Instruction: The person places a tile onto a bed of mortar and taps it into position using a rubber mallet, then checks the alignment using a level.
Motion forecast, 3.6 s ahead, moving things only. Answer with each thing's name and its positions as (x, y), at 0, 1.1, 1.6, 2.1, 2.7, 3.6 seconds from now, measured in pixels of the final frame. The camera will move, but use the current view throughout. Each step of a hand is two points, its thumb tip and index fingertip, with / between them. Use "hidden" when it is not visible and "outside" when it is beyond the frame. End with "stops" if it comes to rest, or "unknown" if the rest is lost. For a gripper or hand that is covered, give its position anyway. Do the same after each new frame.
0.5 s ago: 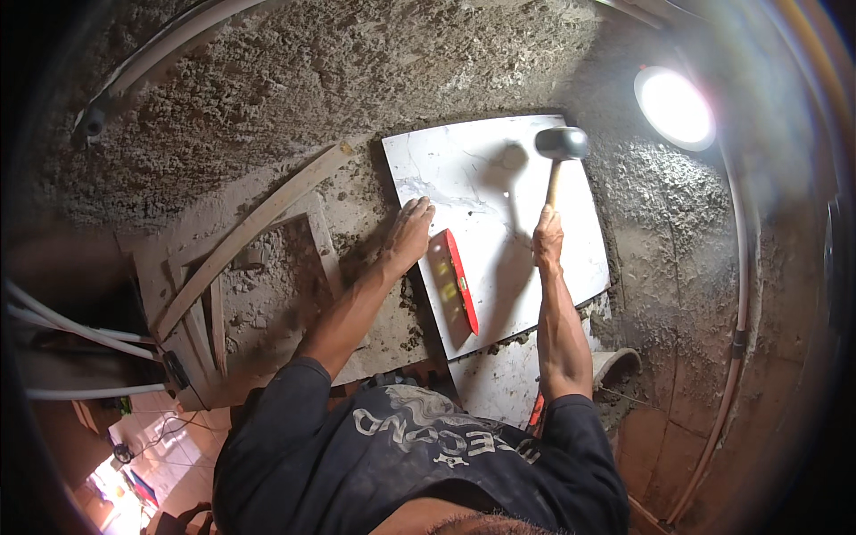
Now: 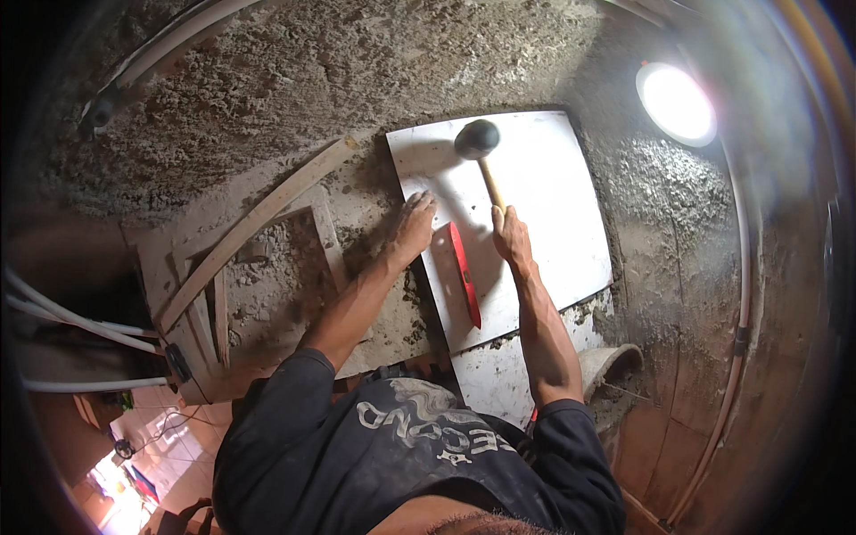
black rubber mallet with wooden handle: (483, 160) (517, 413) (515, 207) (548, 192) (519, 416) (568, 468)
left hand: (427, 219)/(435, 200) (420, 246)/(419, 219) (427, 241)/(430, 214) (425, 243)/(427, 215) (425, 238)/(424, 210) (381, 356)/(372, 331)
right hand: (498, 205)/(504, 217) (496, 444)/(494, 449) (521, 264)/(523, 270) (542, 240)/(540, 248) (500, 445)/(502, 446) (539, 483)/(541, 487)

